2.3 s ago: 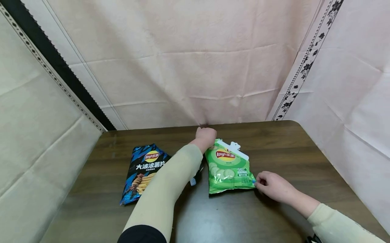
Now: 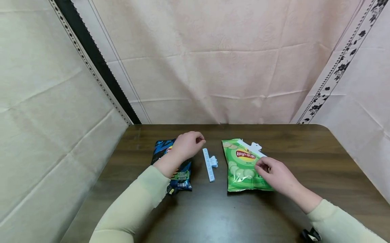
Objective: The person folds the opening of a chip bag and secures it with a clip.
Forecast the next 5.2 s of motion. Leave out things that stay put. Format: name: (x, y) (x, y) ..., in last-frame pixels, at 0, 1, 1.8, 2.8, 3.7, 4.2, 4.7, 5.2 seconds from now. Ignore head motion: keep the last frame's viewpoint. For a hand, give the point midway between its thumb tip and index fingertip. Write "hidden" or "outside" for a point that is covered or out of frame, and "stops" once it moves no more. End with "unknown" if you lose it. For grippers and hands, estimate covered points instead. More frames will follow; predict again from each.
black and blue Lay's chip bag: (176, 171) (176, 171) (176, 171) (176, 171) (171, 163) (171, 160) (170, 159) (170, 157)
left hand: (203, 142) (176, 142) (161, 139) (164, 141) (164, 135) (165, 128) (168, 125) (171, 124)
right hand: (254, 169) (229, 168) (204, 185) (190, 190) (192, 190) (193, 190) (194, 188) (196, 183)

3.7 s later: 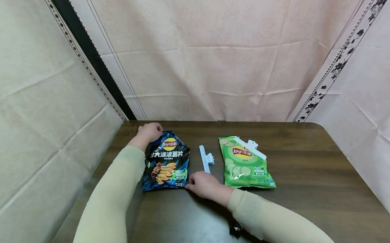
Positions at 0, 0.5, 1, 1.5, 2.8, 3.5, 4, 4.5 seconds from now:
black and blue Lay's chip bag: (167, 162) (167, 159) (166, 158) (168, 155) stops
left hand: (160, 132) (161, 125) (164, 122) stops
right hand: (188, 188) (189, 187) (190, 185) (193, 181) (194, 175) (197, 158) (192, 147) (189, 148)

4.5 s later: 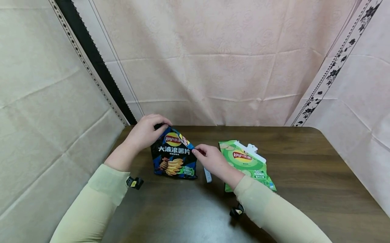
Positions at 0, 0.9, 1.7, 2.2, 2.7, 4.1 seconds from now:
right hand: (191, 151) (192, 151) (192, 151) (197, 152) (202, 153) (207, 162)

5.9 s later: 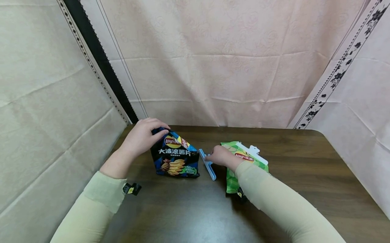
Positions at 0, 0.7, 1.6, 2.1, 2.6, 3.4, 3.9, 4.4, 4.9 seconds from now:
light blue bag clip: (208, 164) (205, 154) (205, 146) (204, 144) (200, 150) (198, 153) (194, 150) (192, 148) (191, 147)
right hand: (207, 161) (207, 152) (209, 145) (208, 144) (205, 149) (201, 151) (197, 149) (194, 147) (193, 146)

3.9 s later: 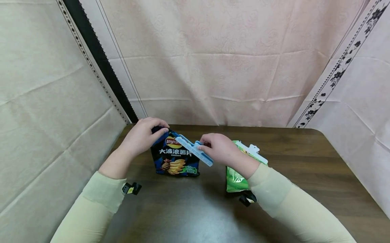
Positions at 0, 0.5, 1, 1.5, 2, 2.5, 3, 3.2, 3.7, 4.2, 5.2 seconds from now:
light blue bag clip: (195, 150) (193, 148) (191, 147) (188, 145) (187, 145) (186, 145) (186, 145) (186, 145) (186, 144) (186, 141) (185, 136)
right hand: (198, 148) (195, 147) (194, 146) (191, 145) (189, 144) (189, 144) (189, 144) (189, 143) (188, 142) (191, 142) (197, 173)

